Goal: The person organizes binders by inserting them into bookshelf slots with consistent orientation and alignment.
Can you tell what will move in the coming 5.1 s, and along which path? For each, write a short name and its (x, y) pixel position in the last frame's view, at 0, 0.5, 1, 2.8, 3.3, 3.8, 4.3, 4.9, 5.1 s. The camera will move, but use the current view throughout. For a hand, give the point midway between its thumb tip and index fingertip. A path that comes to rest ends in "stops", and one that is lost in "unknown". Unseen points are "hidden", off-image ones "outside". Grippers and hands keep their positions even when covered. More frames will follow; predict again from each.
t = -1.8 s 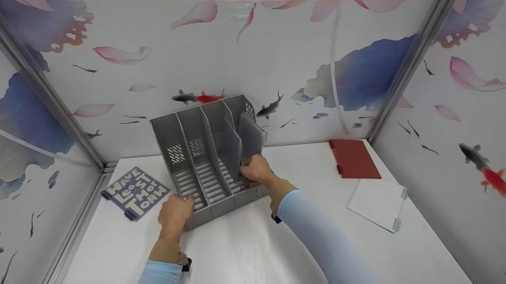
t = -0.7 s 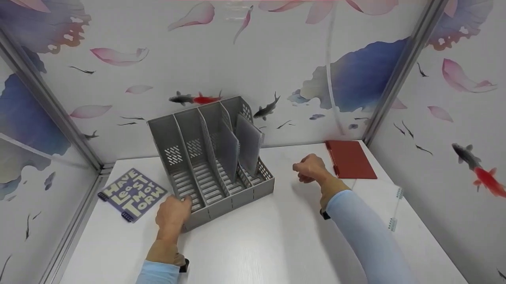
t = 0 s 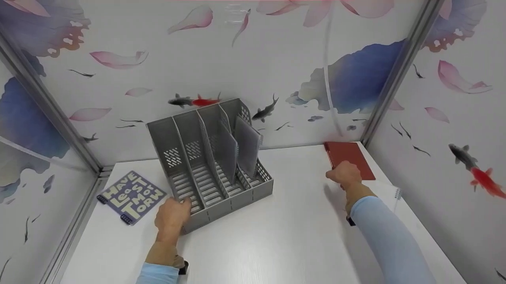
white binder with teal rings: (381, 196) (381, 196) (366, 201) (383, 191) (370, 186) (354, 179) (333, 171) (309, 161) (300, 159)
right hand: (336, 177) (362, 187) (373, 201) (391, 183) unknown

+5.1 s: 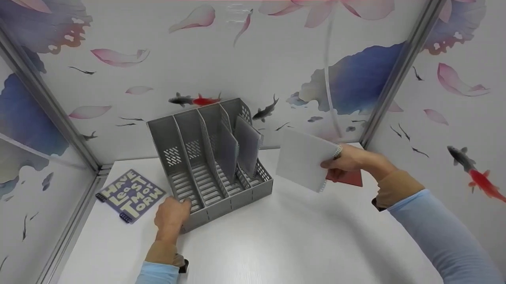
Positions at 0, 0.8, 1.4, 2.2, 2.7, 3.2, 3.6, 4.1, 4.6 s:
white binder with teal rings: (307, 159) (259, 153) (245, 147) (227, 156) (231, 157) (228, 156) (224, 152) stops
right hand: (323, 166) (280, 167) (258, 167) (237, 177) (242, 177) (240, 175) (233, 178) (243, 169) (279, 157)

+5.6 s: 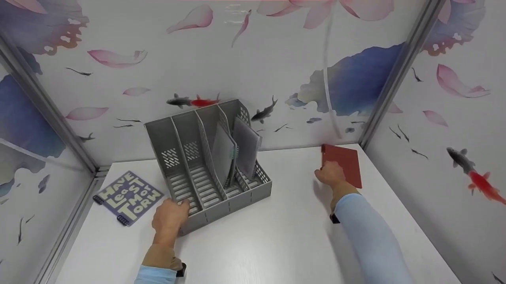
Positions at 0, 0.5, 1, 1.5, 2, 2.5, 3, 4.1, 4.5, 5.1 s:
red binder: (342, 163) (341, 165) (340, 168) (338, 172) (333, 173) (332, 175) (332, 175) (323, 166) (324, 160) (316, 161)
right hand: (323, 173) (325, 178) (325, 184) (331, 189) (332, 190) (335, 189) (341, 183) (335, 174) (338, 170) (333, 171)

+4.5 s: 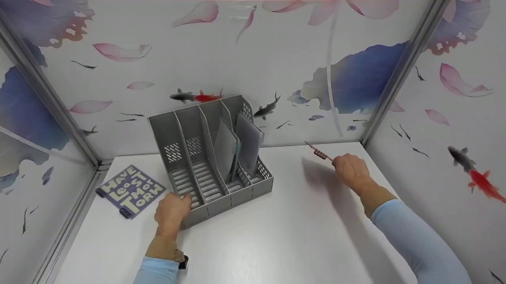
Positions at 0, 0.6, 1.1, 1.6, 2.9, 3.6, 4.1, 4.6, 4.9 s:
red binder: (326, 157) (318, 158) (302, 152) (281, 153) (214, 152) (212, 157) (209, 155) stops
right hand: (339, 167) (334, 168) (316, 165) (295, 161) (227, 174) (225, 175) (224, 175) (220, 175) (219, 179)

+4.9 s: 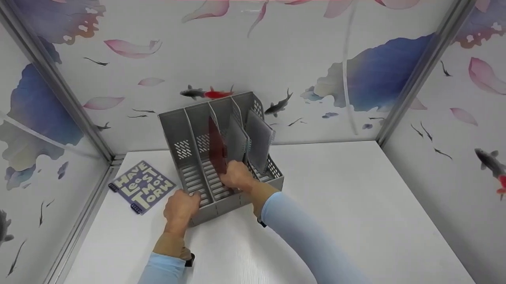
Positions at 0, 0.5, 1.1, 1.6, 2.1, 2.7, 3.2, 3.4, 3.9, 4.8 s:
blue binder with lettering: (142, 186) (142, 186) (142, 186) (143, 183) (142, 184) (144, 183) (143, 180) (143, 177) (147, 172) (162, 154)
left hand: (196, 196) (196, 196) (181, 191) (156, 194) (148, 196) (143, 191) (155, 192) (149, 185) (150, 179) (169, 182)
right hand: (229, 177) (255, 169) (280, 163) (279, 172) stops

